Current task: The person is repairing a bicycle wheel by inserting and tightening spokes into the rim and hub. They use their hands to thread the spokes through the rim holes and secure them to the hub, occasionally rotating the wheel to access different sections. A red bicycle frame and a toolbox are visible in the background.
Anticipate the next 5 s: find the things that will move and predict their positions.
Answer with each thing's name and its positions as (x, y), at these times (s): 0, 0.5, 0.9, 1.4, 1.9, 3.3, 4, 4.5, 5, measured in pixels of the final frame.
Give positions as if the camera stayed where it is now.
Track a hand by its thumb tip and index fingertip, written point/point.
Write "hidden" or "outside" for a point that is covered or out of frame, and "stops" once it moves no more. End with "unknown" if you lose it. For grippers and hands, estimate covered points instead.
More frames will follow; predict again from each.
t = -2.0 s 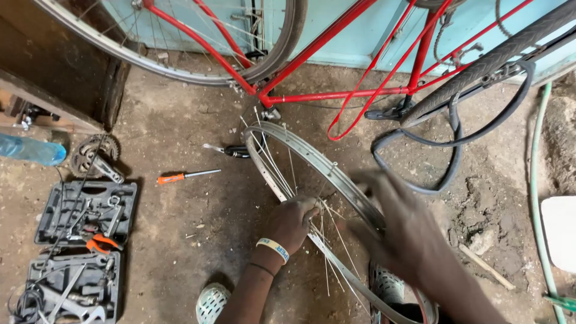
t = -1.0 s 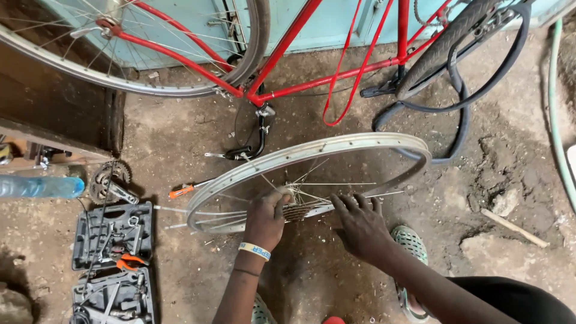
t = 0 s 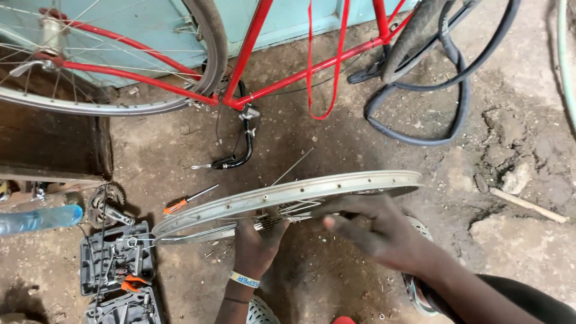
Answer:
silver bicycle wheel with loose spokes: (284, 209) (294, 208) (285, 207) (279, 202) (282, 201) (282, 218) (293, 215) (297, 226) (303, 223)
left hand: (287, 218)/(276, 216) (292, 217)/(283, 214) (274, 217)/(272, 217) (263, 214)/(267, 217) (268, 212)/(271, 214) (247, 217)/(255, 222) (264, 225)/(272, 228) (239, 221)/(250, 229) (242, 219)/(253, 227)
right hand: (326, 224)/(317, 227) (319, 210)/(318, 215) (290, 204)/(294, 199) (286, 211)/(283, 205) (327, 212)/(331, 207) (385, 220)/(363, 227) (251, 182)/(243, 178) (272, 190)/(267, 166) (309, 196)/(316, 202)

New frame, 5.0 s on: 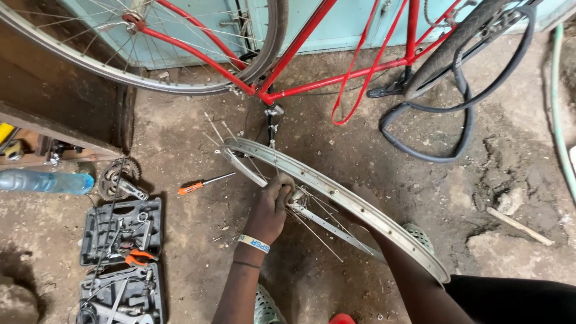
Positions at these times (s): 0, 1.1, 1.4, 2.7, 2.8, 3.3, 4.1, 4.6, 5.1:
silver bicycle wheel with loose spokes: (326, 207) (329, 209) (328, 208) (328, 206) (330, 207) (346, 211) (339, 212) (330, 205) (343, 192)
left hand: (284, 187)/(294, 194) (296, 186)/(305, 190) (295, 185)/(305, 188) (296, 183)/(304, 188) (295, 182)/(303, 187) (320, 189)/(327, 190) (314, 191)/(321, 192) (308, 187)/(316, 189) (334, 187)/(339, 188)
right hand: (327, 188)/(330, 196) (324, 166)/(323, 173) (326, 179)/(325, 177) (300, 196)/(301, 200) (299, 195)/(297, 197) (284, 192)/(284, 194) (294, 190)/(295, 193) (332, 225)/(329, 216) (336, 189)/(333, 191)

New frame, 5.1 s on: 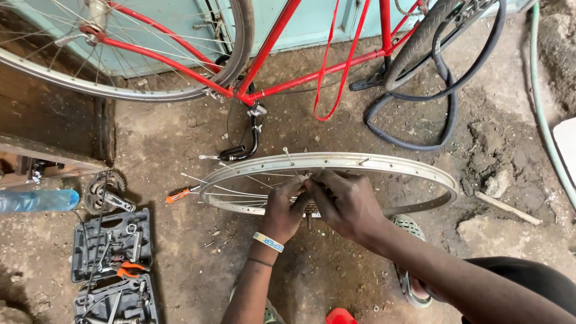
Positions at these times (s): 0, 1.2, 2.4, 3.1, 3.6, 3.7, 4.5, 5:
silver bicycle wheel with loose spokes: (322, 189) (287, 169) (281, 183) (277, 214) (273, 226) (275, 217) (282, 237) (282, 221)
left hand: (314, 185)/(320, 186) (253, 189)/(238, 204) (265, 204)/(272, 213) (270, 226)/(274, 218) (259, 246)/(264, 236) (263, 233)/(267, 223) (268, 222)/(273, 224) (264, 230)/(270, 213)
right hand: (313, 187)/(311, 190) (328, 190)/(327, 203) (294, 204)/(285, 207) (283, 227)/(280, 224) (292, 223)/(283, 208) (282, 229)/(281, 211) (284, 231)/(280, 226) (299, 229)/(295, 220)

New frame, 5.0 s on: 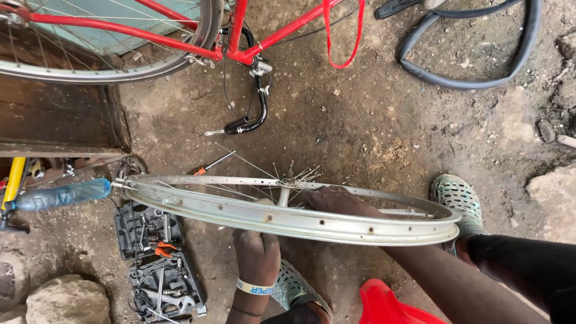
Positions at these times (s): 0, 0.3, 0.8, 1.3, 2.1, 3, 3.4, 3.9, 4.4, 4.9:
silver bicycle wheel with loose spokes: (290, 209) (290, 194) (284, 198) (282, 196) (281, 200) (281, 192) (274, 192) (270, 196) (265, 197) (265, 199)
left hand: (264, 227)/(271, 205) (266, 212)/(275, 207) (260, 215)/(268, 206) (258, 212)/(268, 215) (258, 219)/(265, 194) (261, 211)/(266, 194) (260, 208)/(263, 191) (260, 211)/(257, 186) (257, 220)/(263, 197) (261, 221)/(269, 202)
right hand: (313, 213)/(309, 202) (312, 212)/(311, 205) (317, 205)/(317, 201) (327, 206)/(317, 202) (321, 209)/(318, 213) unknown

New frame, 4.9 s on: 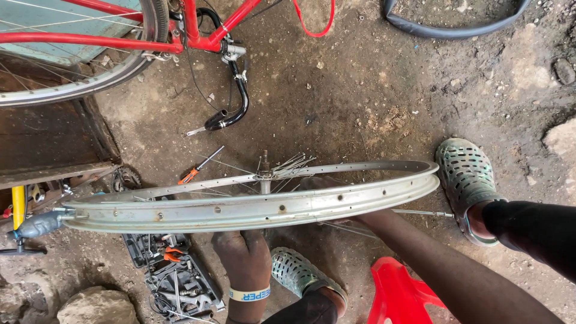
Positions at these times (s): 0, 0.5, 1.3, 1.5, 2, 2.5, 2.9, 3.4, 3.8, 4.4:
left hand: (247, 228)/(254, 206) (239, 221)/(240, 198) (235, 223)/(239, 226) (236, 220)/(238, 201) (240, 225)/(244, 214) (246, 221)/(245, 201) (249, 219)/(248, 201) (248, 216)/(245, 201) (245, 220)/(240, 212) (246, 205)/(253, 202)
right hand: (338, 212)/(339, 205) (336, 211)/(338, 203) (314, 207)/(318, 195) (313, 205)/(318, 192) (308, 211)/(313, 197) (306, 200)/(311, 199) (298, 208)/(297, 178) (281, 202)/(276, 197) (296, 210)/(297, 203) (320, 226)/(318, 203)

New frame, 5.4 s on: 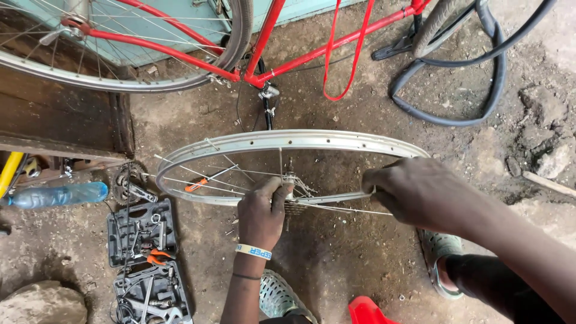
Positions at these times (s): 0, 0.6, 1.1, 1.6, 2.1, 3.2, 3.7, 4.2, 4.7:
silver bicycle wheel with loose spokes: (290, 171) (298, 154) (295, 158) (294, 156) (282, 161) (276, 165) (275, 185) (275, 194) (262, 207)
left hand: (290, 181)/(289, 193) (299, 177)/(300, 181) (301, 176)/(305, 179) (312, 181)/(311, 185) (295, 175)/(308, 178) (287, 171)/(304, 176) (252, 187)/(268, 205) (254, 207)/(264, 229) (247, 213)/(259, 233)
right hand: (372, 192)/(369, 191) (345, 169)/(336, 168) (333, 167)/(325, 172) (328, 170)/(329, 170) (351, 133)/(360, 138) (334, 163)/(323, 132) (350, 153)/(348, 156) (342, 201)/(340, 197) (344, 197)/(336, 191)

